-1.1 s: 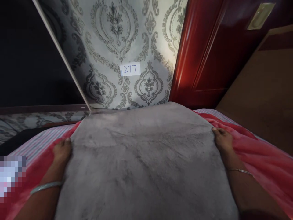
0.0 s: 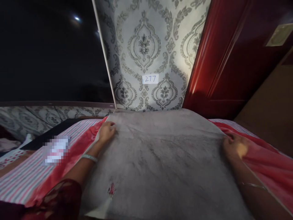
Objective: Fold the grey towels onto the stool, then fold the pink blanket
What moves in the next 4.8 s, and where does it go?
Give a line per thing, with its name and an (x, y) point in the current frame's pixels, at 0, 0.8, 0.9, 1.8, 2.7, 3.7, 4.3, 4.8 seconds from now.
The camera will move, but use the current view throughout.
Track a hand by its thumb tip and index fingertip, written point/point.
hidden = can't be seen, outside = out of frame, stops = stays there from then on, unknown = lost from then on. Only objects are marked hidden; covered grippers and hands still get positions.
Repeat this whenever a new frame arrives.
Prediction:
grey towel: (163, 156) (155, 151) (155, 150) (152, 149) (155, 153) (147, 153) (150, 149) (155, 148)
left hand: (114, 128)/(114, 126) (131, 131)/(133, 133) (131, 131)/(132, 133) (129, 129)/(129, 130) (127, 131)/(129, 130) (99, 129)/(101, 129) (127, 131)/(126, 133) (125, 130)/(125, 130)

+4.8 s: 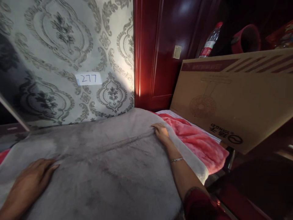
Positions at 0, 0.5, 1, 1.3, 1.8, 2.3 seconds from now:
grey towel: (112, 168) (111, 170) (111, 168) (111, 169) (108, 170) (106, 174)
left hand: (56, 165)/(56, 166) (55, 165)/(55, 167) (54, 166)/(53, 169) (53, 168)/(53, 170) (42, 173)/(43, 175) (28, 176)/(30, 180)
right hand: (155, 131)/(148, 128) (157, 128)/(153, 128) (158, 129)/(155, 128) (157, 129)/(154, 129) (158, 130)/(154, 130) (154, 133)/(151, 132)

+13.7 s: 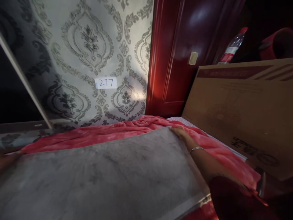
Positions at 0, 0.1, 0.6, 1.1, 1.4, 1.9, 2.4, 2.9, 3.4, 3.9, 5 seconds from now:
grey towel: (110, 177) (110, 175) (107, 177) (116, 174) (126, 168) (124, 166) (115, 192) stops
right hand: (170, 128)/(171, 131) (169, 127)/(170, 130) (170, 129)/(171, 130) (167, 126)/(169, 128) (168, 126)/(168, 127) (168, 127)/(168, 126) (178, 145)/(177, 137) (180, 167)/(177, 154) (184, 169)/(180, 157) (173, 171)/(165, 153) (134, 193)/(128, 176)

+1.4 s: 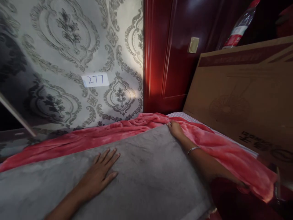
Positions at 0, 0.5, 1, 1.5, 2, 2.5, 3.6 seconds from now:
grey towel: (119, 178) (116, 178) (105, 212) stops
left hand: (117, 172)/(121, 154) (115, 171)/(120, 154) (117, 167)/(120, 152) (118, 168)/(121, 153) outside/(94, 186) outside outside
right hand: (168, 123)/(168, 124) (168, 125)/(168, 123) (179, 144)/(178, 135) (183, 169)/(178, 154) (187, 171)/(182, 157) (174, 175)/(165, 154) (132, 202)/(125, 182)

